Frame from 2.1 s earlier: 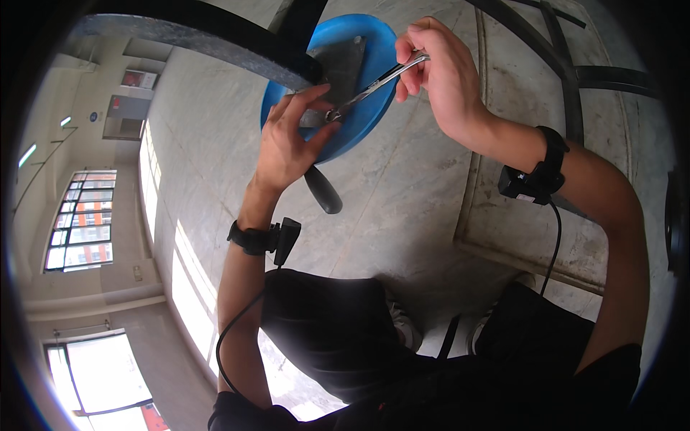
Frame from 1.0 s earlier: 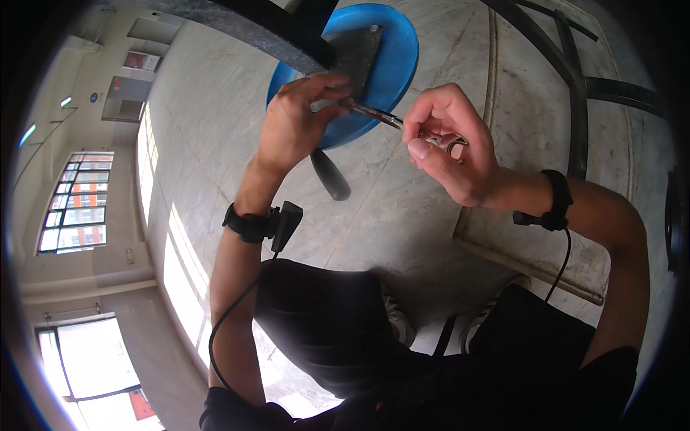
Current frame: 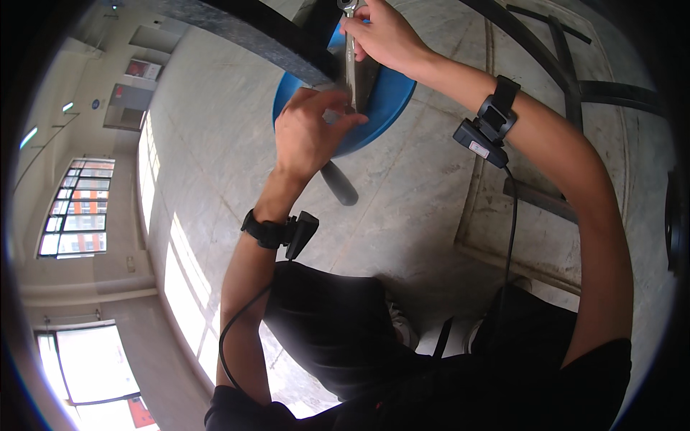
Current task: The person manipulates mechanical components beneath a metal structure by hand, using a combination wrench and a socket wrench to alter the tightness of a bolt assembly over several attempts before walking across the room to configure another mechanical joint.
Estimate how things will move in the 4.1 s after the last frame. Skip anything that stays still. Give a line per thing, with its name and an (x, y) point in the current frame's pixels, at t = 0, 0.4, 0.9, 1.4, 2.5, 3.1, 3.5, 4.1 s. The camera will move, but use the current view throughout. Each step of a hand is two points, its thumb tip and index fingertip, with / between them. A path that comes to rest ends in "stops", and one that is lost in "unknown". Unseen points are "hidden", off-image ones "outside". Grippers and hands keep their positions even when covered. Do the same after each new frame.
silver combination wrench: (350, 56) (407, 100) (398, 149) (381, 67) (404, 80) (409, 116) (357, 63) (337, 54)
left hand: (358, 119)/(345, 101) (344, 115)/(347, 98) (349, 119)/(358, 103) (354, 119)/(356, 96) (345, 114)/(347, 92) (351, 119)/(354, 96) (356, 118)/(352, 93) (335, 108)/(327, 82)
right hand: (346, 17)/outside (422, 100)/(428, 104) (407, 196)/(423, 182) (391, 27)/(390, 19) (455, 45)/(455, 45) (430, 97)/(436, 91) (353, 22)/(349, 30) outside/(362, 3)

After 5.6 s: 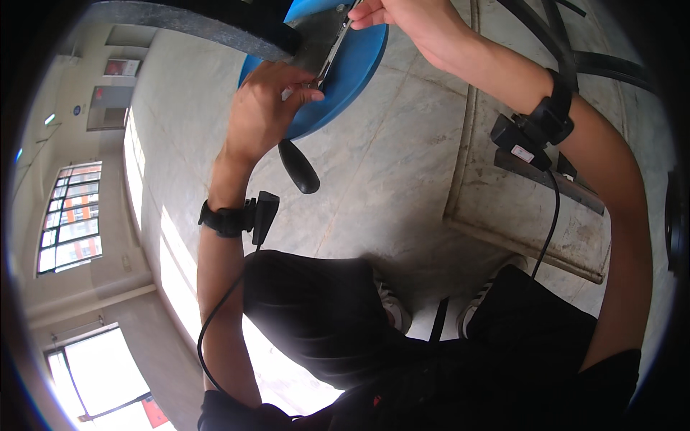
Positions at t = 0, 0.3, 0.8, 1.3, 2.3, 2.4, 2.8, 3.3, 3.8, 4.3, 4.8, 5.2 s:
silver combination wrench: (337, 43) (302, 35) (317, 35) (354, 121) (351, 134) (352, 130) (345, 45) (299, 36) (330, 25) (371, 31) stops
left hand: (321, 96)/(312, 81) (319, 95)/(299, 87) (301, 91)/(297, 74) (303, 97)/(311, 78) (301, 94)/(316, 77) (306, 102)/(317, 84) (304, 103)/(307, 84) (312, 99)/(300, 84) (309, 98)/(303, 80) (302, 86)/(302, 83) stops
right hand: outside (281, 2)/(283, 22) outside/(338, 10) (339, 178)/(359, 162) (345, 194)/(350, 156) (351, 169)/(353, 144) outside/(367, 14) outside/(296, 18) outside outside/(399, 6) (381, 9)/(383, 23) (383, 9)/(383, 15)

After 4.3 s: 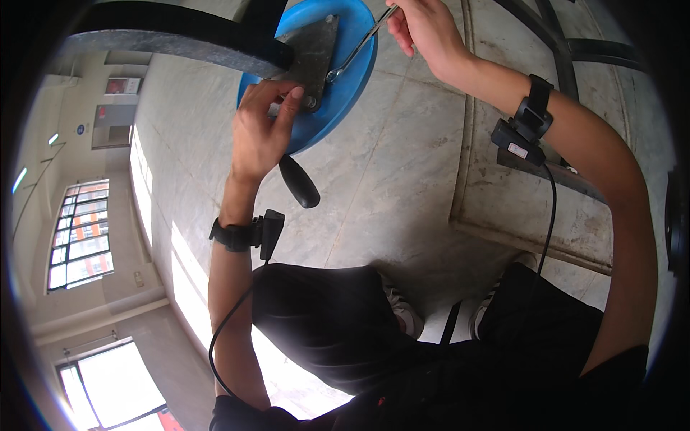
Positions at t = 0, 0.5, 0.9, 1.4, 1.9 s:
right hand: outside/(393, 10) (374, 14)/(378, 28) (377, 14)/(377, 20) stops

